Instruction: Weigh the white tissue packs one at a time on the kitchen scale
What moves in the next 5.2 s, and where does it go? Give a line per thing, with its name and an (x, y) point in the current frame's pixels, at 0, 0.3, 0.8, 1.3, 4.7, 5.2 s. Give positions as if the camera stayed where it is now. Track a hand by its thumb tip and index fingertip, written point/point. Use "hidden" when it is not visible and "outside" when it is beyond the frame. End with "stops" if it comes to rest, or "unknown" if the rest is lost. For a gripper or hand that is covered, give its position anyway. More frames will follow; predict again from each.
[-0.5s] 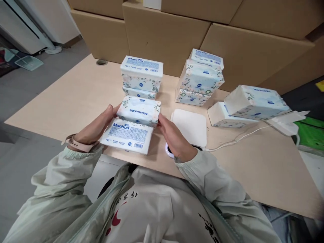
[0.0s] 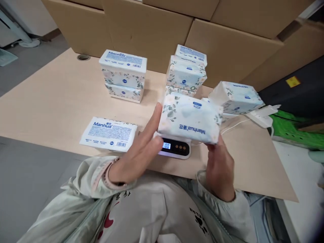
white floral Manhua tissue pack: (190, 119) (182, 116) (134, 62) stops
white floral Manhua tissue pack: (186, 74) (186, 74) (186, 74) (186, 74) (188, 99) (182, 112)
right hand: (210, 144)/(213, 124) (205, 129)/(198, 117) (241, 134)/(225, 119) (241, 134)/(222, 119) (198, 129)/(211, 104) (237, 137)/(226, 122)

